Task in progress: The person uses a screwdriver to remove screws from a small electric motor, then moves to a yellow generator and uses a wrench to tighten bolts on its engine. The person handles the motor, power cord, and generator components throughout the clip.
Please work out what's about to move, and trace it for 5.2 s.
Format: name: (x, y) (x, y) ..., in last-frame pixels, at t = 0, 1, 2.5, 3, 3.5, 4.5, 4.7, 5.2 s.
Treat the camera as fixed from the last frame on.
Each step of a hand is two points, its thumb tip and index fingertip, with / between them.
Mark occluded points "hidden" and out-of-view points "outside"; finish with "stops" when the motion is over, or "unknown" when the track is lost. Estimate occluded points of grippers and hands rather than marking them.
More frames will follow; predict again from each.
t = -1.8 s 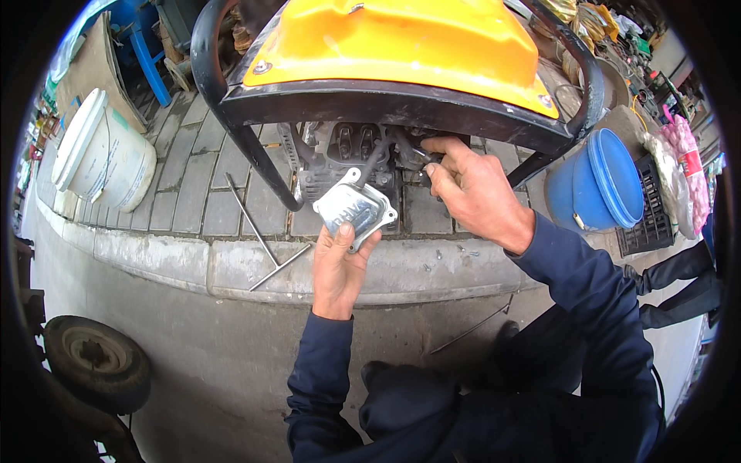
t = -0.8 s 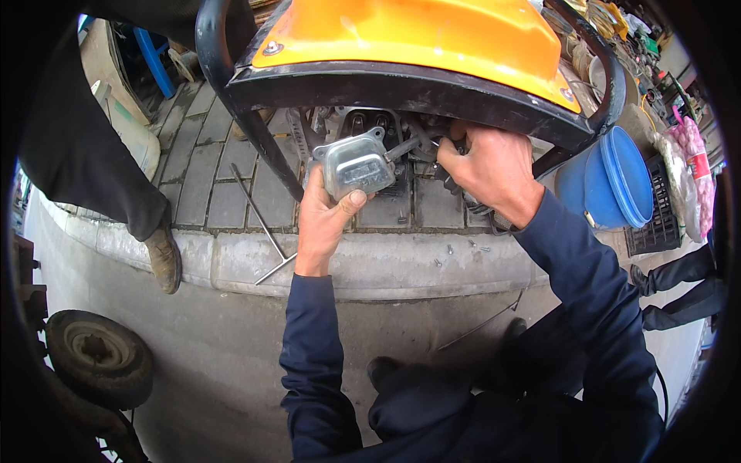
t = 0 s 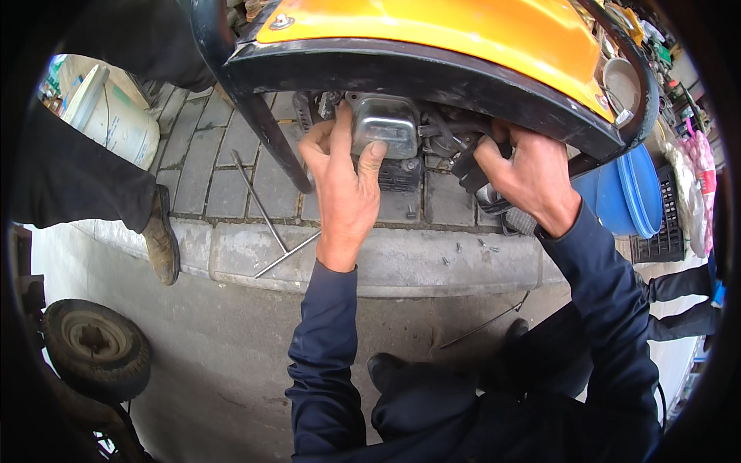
small steel bolt: (448, 262) hidden (448, 260) (407, 177) (402, 159) (396, 159) (394, 158) (390, 160)
left hand: (388, 143)/(345, 108) (389, 141)/(352, 114) (376, 123)/(342, 129) (377, 126)/(345, 133) (375, 128)/(342, 133) (364, 130)/(336, 135) stops
right hand: (490, 139)/(502, 135) (447, 165)/(419, 128) (453, 270)/(459, 256) (414, 188)/(411, 197) (414, 159)/(405, 161) (407, 160)/(403, 161) (404, 161)/(400, 160) (398, 164)/(395, 162)

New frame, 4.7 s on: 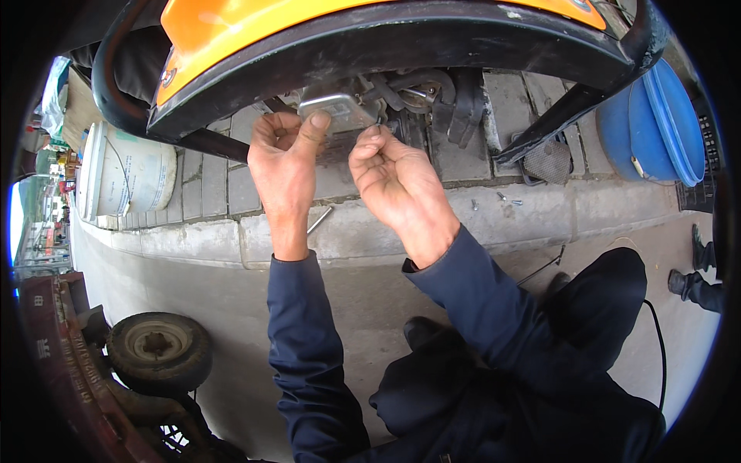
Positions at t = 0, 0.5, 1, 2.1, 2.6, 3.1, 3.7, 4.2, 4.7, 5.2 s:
silver metal valve cover: (336, 105) (335, 108) (335, 108) (332, 110) (334, 109) (334, 109) (334, 111) (334, 111) (334, 111) (323, 114)
left hand: (320, 112)/(299, 122) (318, 112)/(299, 126) (323, 113)/(303, 130) (318, 112)/(302, 132) (322, 113)/(303, 131) (319, 115)/(303, 134) (368, 135)/(361, 138) (370, 135)/(364, 135) (381, 132)/(374, 140) (389, 126)/(379, 127)
right hand: (384, 127)/(375, 128) (381, 130)/(372, 131) (385, 125)/(380, 130) (384, 127)/(369, 134) (385, 123)/(371, 132) (384, 125)/(366, 136) (388, 127)/(371, 132) (387, 121)/(367, 132) (400, 147)/(390, 138) (354, 118)/(294, 117)

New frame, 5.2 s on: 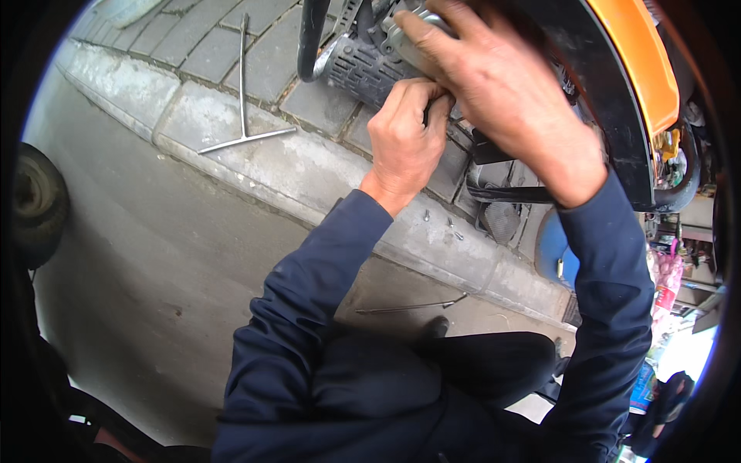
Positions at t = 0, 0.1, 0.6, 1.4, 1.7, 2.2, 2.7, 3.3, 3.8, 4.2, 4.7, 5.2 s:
silver metal valve cover: (419, 41) (419, 47) (423, 48) hidden hidden (430, 53) (430, 53) (430, 53) hidden hidden hidden hidden
small steel bolt: (449, 93) (450, 93) (452, 98) hidden hidden hidden (452, 179) (425, 168) (454, 156) (443, 121) (427, 101) hidden
left hand: (441, 100)/(439, 94) (446, 97)/(441, 92) (448, 102)/(444, 91) (314, 174)/(315, 170) (329, 315)/(332, 303) (334, 295)/(331, 292) (438, 178)/(437, 179) (395, 60)/(414, 98) (398, 36)/(435, 85) (373, 22)/(407, 91) (374, 13)/(412, 84) (397, 8)/(430, 78)
right hand: (460, 70)/(419, 18) (465, 63)/(409, 9) (461, 67)/(413, 15) (397, 249)/(398, 245) (389, 311)/(393, 305) (393, 297)/(395, 289) (455, 201)/(479, 193) (430, 185)/(441, 174) (459, 164)/(458, 172) (449, 131)/(432, 135) (434, 106)/(420, 109) (429, 103)/(411, 100)

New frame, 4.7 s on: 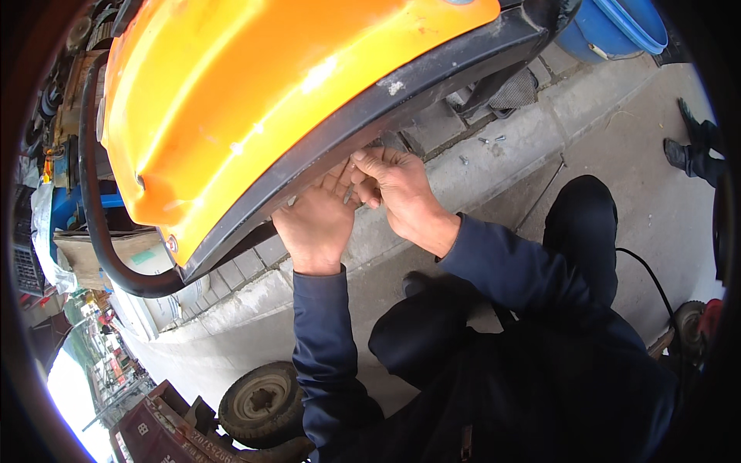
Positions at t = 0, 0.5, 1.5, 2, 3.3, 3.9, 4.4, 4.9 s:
left hand: (268, 181)/(336, 151) (266, 175)/(332, 149) (286, 151)/(352, 139) (288, 149)/(354, 136) (284, 152)/(349, 133) (280, 154)/(349, 136) (279, 154)/(337, 136) (280, 152)/(345, 140)
right hand: (358, 153)/(357, 167) (355, 153)/(349, 166) (371, 136)/(375, 149) (374, 132)/(388, 137) (364, 145)/(376, 144) (372, 130)/(364, 143) (365, 133)/(368, 140) (366, 142)/(357, 153)

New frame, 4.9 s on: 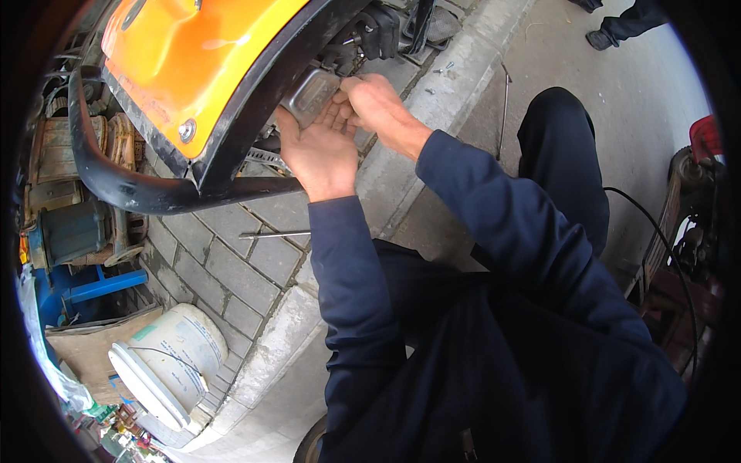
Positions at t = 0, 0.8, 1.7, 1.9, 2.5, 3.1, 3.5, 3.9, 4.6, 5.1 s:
left hand: (272, 112)/(327, 91) (269, 112)/(323, 85) (271, 114)/(310, 81) (273, 114)/(310, 81) (271, 115)/(310, 84) (268, 118)/(314, 87) (269, 117)/(311, 85) (269, 116)/(313, 84) (271, 116)/(318, 87) (277, 113)/(333, 94)
right hand: (347, 84)/(340, 103) (347, 76)/(347, 91) (344, 77)/(353, 89) (342, 79)/(351, 91) (339, 87)/(348, 95) (341, 84)/(348, 95) (340, 83)/(348, 93) (341, 79)/(346, 93) (344, 95)/(351, 90) (390, 98)/(396, 95)

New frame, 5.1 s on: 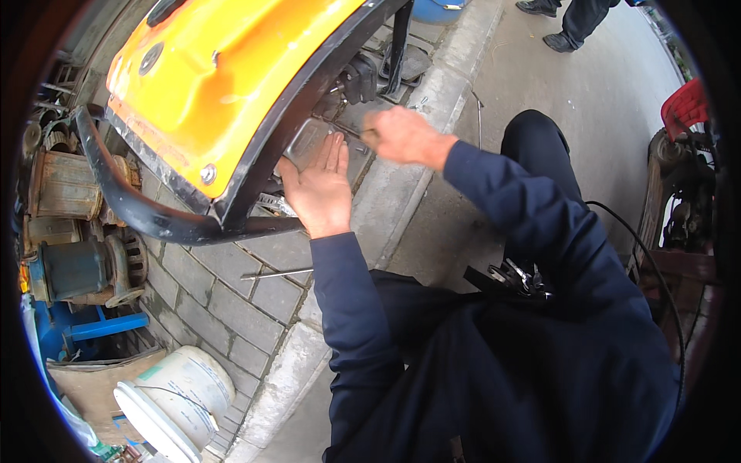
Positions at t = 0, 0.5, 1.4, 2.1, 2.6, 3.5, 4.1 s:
silver metal valve cover: (308, 142) (301, 149) (294, 141) (291, 149) (289, 149) (309, 126) (311, 125)
small steel bolt: hidden hidden (352, 101) (374, 95) (375, 87) hidden hidden
left hand: (273, 158)/(321, 138) (266, 163)/(313, 138) (267, 163)/(311, 138) (264, 168)/(313, 146) (294, 192)/(275, 199) (315, 142)/(276, 121) (313, 136)/(278, 107)
right hand: (373, 137)/(378, 134) (414, 108)/(412, 99) (347, 98)/(340, 93) (362, 110)/(354, 104) (357, 109)/(351, 99) (318, 99)/(309, 94) (305, 102)/(293, 92)

